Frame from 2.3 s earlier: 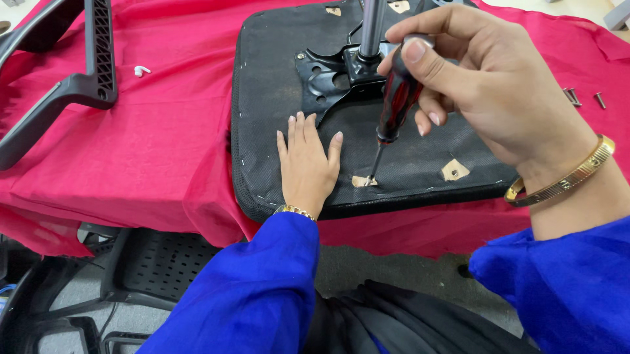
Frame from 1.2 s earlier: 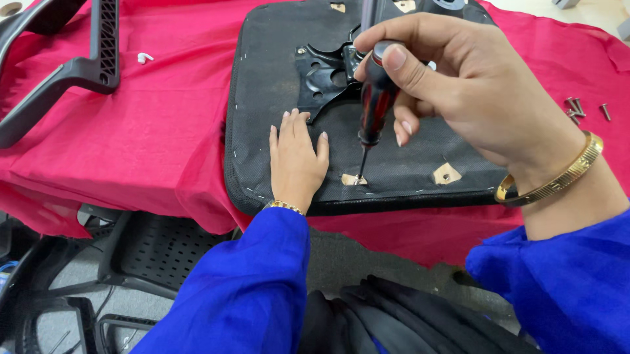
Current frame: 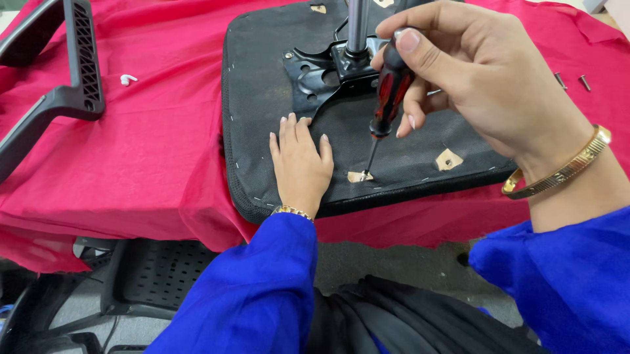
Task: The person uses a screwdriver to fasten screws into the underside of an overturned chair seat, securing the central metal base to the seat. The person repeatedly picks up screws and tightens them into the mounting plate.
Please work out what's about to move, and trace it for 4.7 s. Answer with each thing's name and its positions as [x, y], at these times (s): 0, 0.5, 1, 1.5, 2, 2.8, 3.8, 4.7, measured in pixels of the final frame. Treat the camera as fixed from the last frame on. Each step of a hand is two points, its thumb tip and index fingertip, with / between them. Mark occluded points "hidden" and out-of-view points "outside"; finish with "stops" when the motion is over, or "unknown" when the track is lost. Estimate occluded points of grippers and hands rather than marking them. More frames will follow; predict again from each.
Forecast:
red and black screwdriver: [389, 100] [393, 102] [386, 101] [386, 100] [382, 104] [399, 101] [369, 107] [380, 103]
left hand: [324, 138]/[306, 120] [324, 137]/[306, 120] [323, 138]/[315, 117] [324, 137]/[312, 110] [324, 139]/[319, 119] stops
right hand: [408, 39]/[388, 35] [410, 43]/[383, 38] [393, 51]/[377, 35] [383, 50]/[393, 24] [375, 68]/[394, 38] [408, 34]/[388, 35] [354, 53]/[371, 42] [376, 41]/[363, 41]

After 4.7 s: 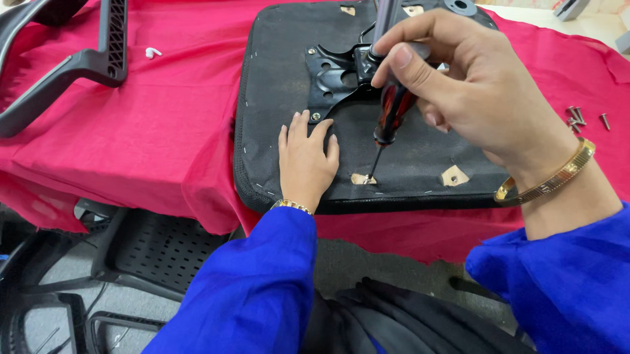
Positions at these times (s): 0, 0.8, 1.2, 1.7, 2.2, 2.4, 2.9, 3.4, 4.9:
red and black screwdriver: [393, 112] [381, 104] [383, 109] [385, 115] [397, 114] [400, 116] [414, 121] [386, 133] [411, 109]
left hand: [333, 138]/[327, 119] [335, 139]/[327, 121] [336, 140]/[319, 108] [335, 142]/[316, 108] [334, 140]/[313, 110] [332, 139]/[313, 111] [332, 138]/[317, 116] [333, 139]/[319, 115] [360, 153]/[353, 116]
right hand: [397, 51]/[385, 50] [390, 31]/[373, 49] [390, 43]/[394, 43] [387, 62]/[411, 52] [398, 73]/[412, 51] [400, 78]/[400, 50] [402, 83]/[420, 64] [381, 97]/[386, 86] [434, 50]/[404, 55]

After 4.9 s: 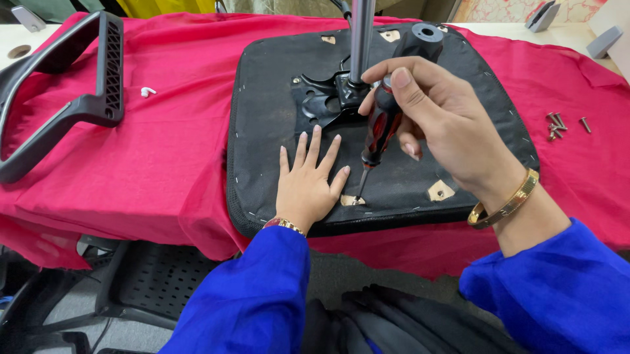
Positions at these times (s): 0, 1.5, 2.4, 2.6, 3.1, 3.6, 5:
red and black screwdriver: [381, 132] [371, 141] [379, 135] [377, 133] [395, 127] [393, 133] [376, 134]
left hand: [347, 171]/[338, 136] [347, 172]/[339, 141] [346, 169]/[335, 141] [341, 166]/[331, 143] [329, 164]/[323, 147] stops
right hand: [394, 80]/[370, 83] [383, 98]/[401, 82] [373, 103]/[377, 82] [380, 98]/[369, 83] [410, 82]/[389, 75] [395, 96]/[391, 79] [376, 93]/[370, 80]

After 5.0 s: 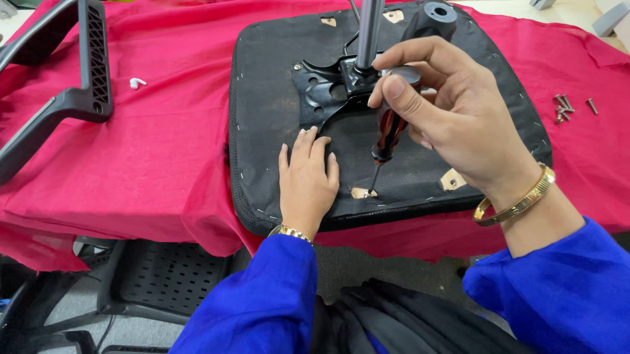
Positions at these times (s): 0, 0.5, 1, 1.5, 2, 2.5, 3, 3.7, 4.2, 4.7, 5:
red and black screwdriver: [390, 128] [391, 129] [378, 135] [396, 134] [397, 129] [395, 132] [392, 135] [394, 133] [392, 136] [395, 129] [404, 131]
left hand: [332, 156]/[326, 139] [333, 156]/[326, 138] [333, 157]/[326, 139] [331, 156]/[324, 138] [332, 156]/[324, 137] [332, 157]/[325, 138] [332, 157]/[325, 138] [332, 157]/[325, 138] [333, 157]/[325, 138] [333, 157]/[326, 138] [344, 166]/[331, 140]
right hand: [391, 84]/[383, 69] [383, 91]/[407, 75] [373, 97]/[386, 80] [406, 98]/[397, 83] [418, 88]/[395, 72] [408, 83]/[399, 68] [398, 90]/[400, 72] [403, 80]/[399, 67] [394, 93]/[406, 73] [410, 81]/[395, 76] [406, 90]/[400, 74]

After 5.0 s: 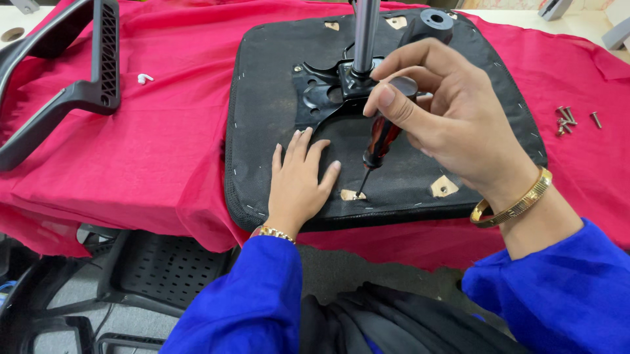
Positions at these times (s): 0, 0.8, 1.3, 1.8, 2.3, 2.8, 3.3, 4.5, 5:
red and black screwdriver: [383, 134] [384, 129] [384, 122] [378, 125] [373, 132] [386, 131] [402, 140] [404, 141] [395, 137]
left hand: [337, 167]/[325, 141] [359, 210]/[335, 151] [361, 219]/[338, 146] [363, 218]/[340, 153] [323, 176]/[340, 121] [413, 138]/[412, 103] [420, 151]/[418, 98] [416, 151]/[418, 54] [408, 140]/[404, 49]
right hand: [384, 93]/[382, 77] [391, 98]/[369, 75] [389, 78]/[371, 68] [378, 86]/[386, 72] [363, 102]/[385, 83] [397, 97]/[392, 80] [413, 123]/[390, 86] [407, 117]/[397, 99] [406, 103]/[388, 81]

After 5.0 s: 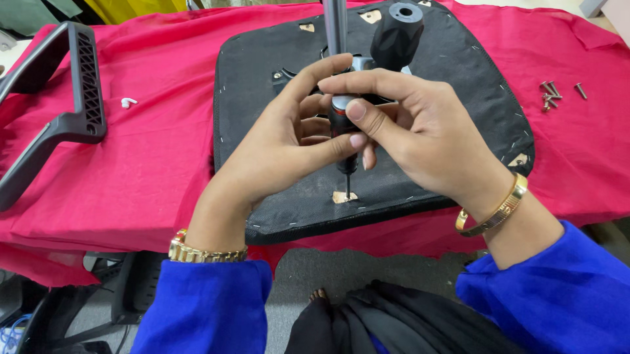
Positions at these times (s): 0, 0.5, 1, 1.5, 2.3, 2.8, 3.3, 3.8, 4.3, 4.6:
red and black screwdriver: [345, 144] [339, 142] [341, 138] [334, 138] [333, 140] [340, 142] [351, 143] [349, 139] [350, 148] [342, 144]
left hand: [359, 146]/[345, 55] [353, 144]/[342, 69] [351, 140]/[334, 78] [342, 143]/[329, 71] [340, 150]/[326, 86] [346, 152]/[341, 117] [358, 156]/[352, 125] [360, 150]/[347, 122] [370, 157]/[349, 129] [361, 157]/[353, 133]
right hand: [347, 111]/[329, 90] [342, 106]/[325, 91] [343, 102]/[327, 87] [339, 94]/[319, 89] [327, 100]/[317, 84] [341, 106]/[326, 92] [352, 116]/[337, 100] [359, 114]/[335, 91] [348, 123]/[350, 90] [348, 112]/[338, 92]

